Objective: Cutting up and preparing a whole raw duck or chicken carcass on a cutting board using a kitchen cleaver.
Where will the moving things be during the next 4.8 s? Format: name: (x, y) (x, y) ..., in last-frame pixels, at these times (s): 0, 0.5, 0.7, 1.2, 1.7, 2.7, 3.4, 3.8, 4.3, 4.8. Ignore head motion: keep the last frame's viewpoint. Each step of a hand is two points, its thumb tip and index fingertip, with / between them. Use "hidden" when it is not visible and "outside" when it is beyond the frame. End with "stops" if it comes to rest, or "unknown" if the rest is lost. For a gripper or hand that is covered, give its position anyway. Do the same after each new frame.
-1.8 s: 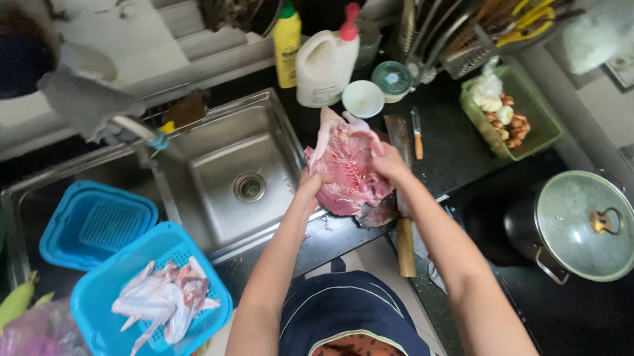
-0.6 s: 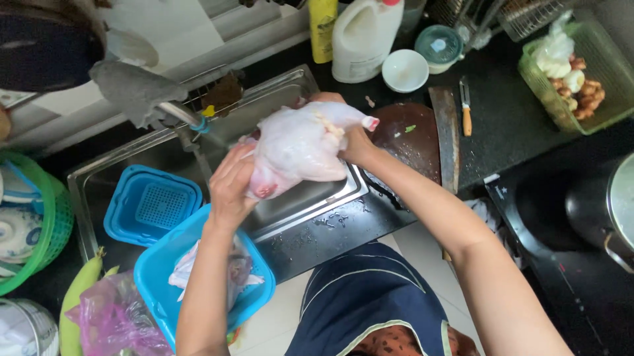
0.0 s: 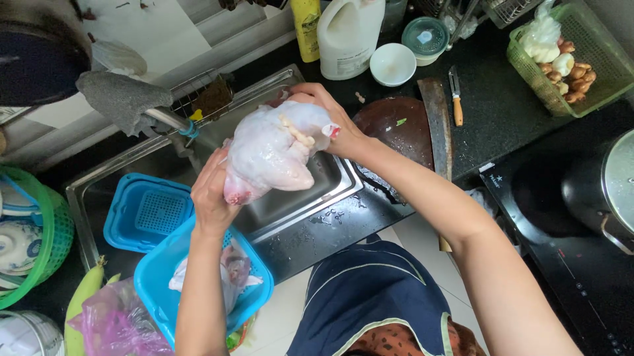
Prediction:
raw poultry carcass: (275, 148) (278, 157) (273, 151) (278, 137) (296, 142) (332, 154) (374, 144) (380, 144) (379, 147) (384, 151)
left hand: (256, 176)/(228, 164) (243, 176)/(234, 162) (254, 177)/(234, 155) (260, 168)/(223, 138) (273, 157)/(253, 123) (302, 164)/(303, 145) (346, 145)/(340, 127) (351, 144)/(339, 125) (356, 128)/(344, 111) (357, 128)/(359, 106)
right hand: (292, 138)/(288, 104) (302, 143)/(291, 115) (303, 145)/(291, 113) (322, 141)/(305, 108) (330, 141)/(318, 113) (363, 146)/(348, 120) (405, 146)/(401, 124) (409, 140)/(407, 115) (402, 141)/(418, 117) (435, 208)/(459, 182)

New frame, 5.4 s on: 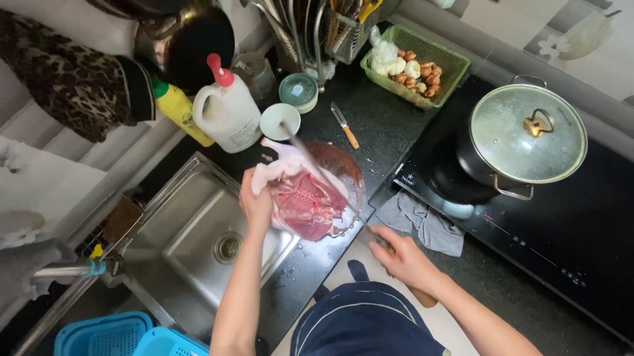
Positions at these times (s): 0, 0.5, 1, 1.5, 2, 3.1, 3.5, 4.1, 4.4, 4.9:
long cleaver with wooden handle: (342, 198) (329, 210) (326, 196) (284, 179) (319, 188) (328, 192) (329, 191) (320, 195) (305, 193) (282, 187)
left hand: (265, 183)/(261, 169) (264, 190)/(257, 175) (262, 193)/(259, 177) (262, 197)/(261, 181) (269, 201)/(264, 187) (263, 198)/(260, 179) (271, 190)/(252, 168) (260, 195)/(257, 178) stops
right hand: (370, 244)/(366, 227) (352, 236)/(354, 232) (352, 218)/(354, 206) (316, 198)/(312, 189) (359, 207)/(351, 195) (356, 214)/(363, 210) (356, 214)/(362, 210) (354, 213)/(359, 208) (351, 219)/(336, 200) (324, 206)/(318, 194)

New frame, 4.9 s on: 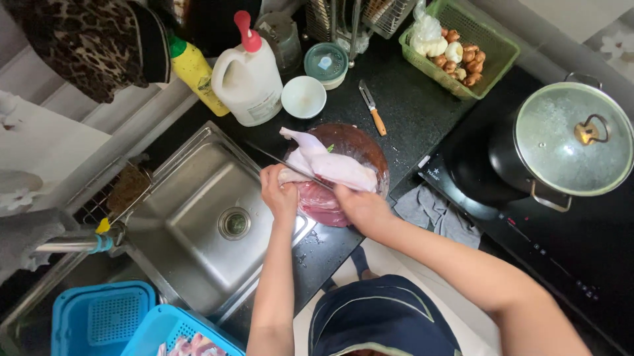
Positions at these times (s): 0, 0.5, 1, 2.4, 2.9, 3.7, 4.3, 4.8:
raw poultry carcass: (327, 179) (324, 172) (329, 181) (323, 173) (336, 179) (344, 180) (348, 182) (343, 180)
long cleaver with wooden handle: (305, 176) (313, 179) (331, 186) (300, 165) (328, 174) (340, 165) (454, 165) (356, 194)
left hand: (285, 184)/(285, 166) (284, 181)/(281, 165) (286, 184)/(288, 169) (287, 174)/(282, 162) (321, 191)/(314, 178) (334, 191)/(326, 178) (340, 194)/(329, 180) (316, 194)/(306, 188)
right hand: (349, 203)/(344, 190) (352, 206)/(347, 193) (360, 210)/(359, 202) (340, 194)/(332, 175) (355, 214)/(358, 203) (368, 210)/(374, 204) (383, 221)/(390, 208) (371, 222)/(374, 213)

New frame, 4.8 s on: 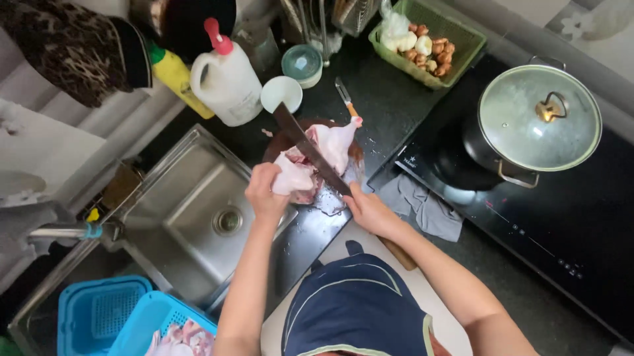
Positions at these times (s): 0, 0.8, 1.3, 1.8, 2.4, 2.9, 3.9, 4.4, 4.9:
raw poultry carcass: (315, 161) (318, 162) (301, 169) (296, 156) (289, 161) (281, 165) (285, 169) (287, 171) (273, 177)
long cleaver with wooden handle: (332, 176) (304, 147) (333, 188) (340, 178) (338, 181) (325, 175) (324, 165) (336, 187) (309, 163)
left hand: (290, 176)/(278, 170) (294, 169)/(284, 164) (259, 183)/(254, 178) (255, 149)/(245, 148) (288, 179)/(262, 173) (284, 182)/(248, 175) (284, 187)/(251, 177) (280, 188)/(249, 174) (279, 187)/(248, 172)
right hand: (347, 202)/(351, 194) (343, 207)/(349, 201) (352, 214)/(355, 204) (361, 210)/(365, 200) (359, 204)/(362, 196) (345, 195)/(351, 188) (349, 198)/(355, 191) (365, 212)/(365, 201) (339, 192)/(335, 175)

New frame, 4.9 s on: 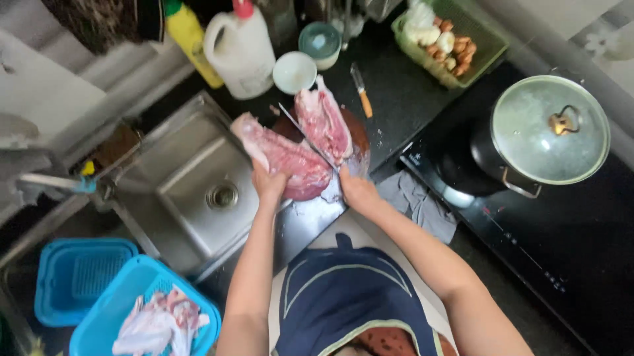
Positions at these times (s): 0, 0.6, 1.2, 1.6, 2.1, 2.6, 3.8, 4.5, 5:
raw poultry carcass: (287, 160) (286, 168) (282, 176) (241, 174) (154, 240) (148, 312) (146, 320) stops
raw poultry half with leg: (324, 121) (324, 121) (324, 121) (324, 121) (324, 121) (324, 121) (323, 123) (269, 161) (208, 205)
long cleaver with wooden handle: (322, 153) (351, 185) (335, 178) (352, 192) (339, 205) (340, 207) (395, 184) (364, 168) (334, 165)
left hand: (289, 171)/(260, 151) (285, 178)/(257, 162) (272, 179)/(253, 165) (230, 185)/(215, 164) (142, 264)/(118, 231) (134, 323)/(122, 306) (344, 129)/(322, 119) (242, 168)/(247, 163) (183, 222)/(183, 225)
right hand: (347, 187)/(345, 170) (372, 216)/(378, 208) (360, 213)/(357, 195) (383, 227)/(386, 217) (362, 224)/(367, 218) (357, 230)/(360, 222) (396, 215)/(398, 215) (385, 203)/(391, 200) (347, 181)/(372, 165)

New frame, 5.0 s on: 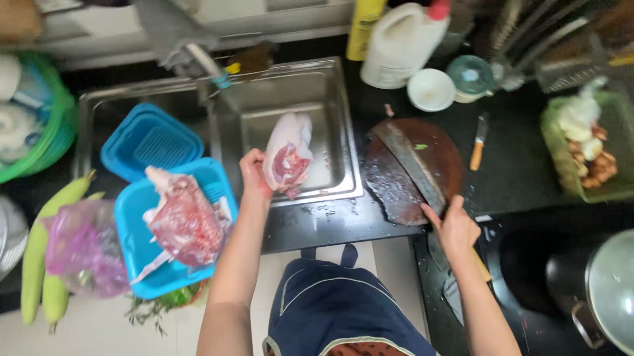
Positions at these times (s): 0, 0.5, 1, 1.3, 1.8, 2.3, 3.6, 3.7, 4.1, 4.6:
raw poultry half with leg: (288, 153) (259, 155) (232, 154) (289, 151) (387, 137) (366, 149) (354, 158) stops
long cleaver with wooden handle: (424, 186) (400, 179) (408, 190) (429, 189) (438, 197) (433, 187) (399, 189) (396, 186) (406, 190) (403, 205)
left hand: (261, 155)/(260, 157) (242, 152)/(249, 150) (211, 162)/(222, 141) (270, 150)/(280, 145) (370, 146)/(384, 127) (359, 141)/(370, 135) (342, 162)/(345, 145) (341, 163)/(345, 148) (344, 163)/(346, 148) (342, 157)/(345, 144)
right hand: (422, 206)/(455, 206) (396, 196)/(412, 180) (297, 214)/(299, 210) (427, 219)/(445, 203) (426, 252)/(436, 248) (413, 250)/(421, 253) (392, 235)/(407, 229) (390, 237)/(404, 231) (401, 240)/(414, 236) (407, 263)/(420, 261)

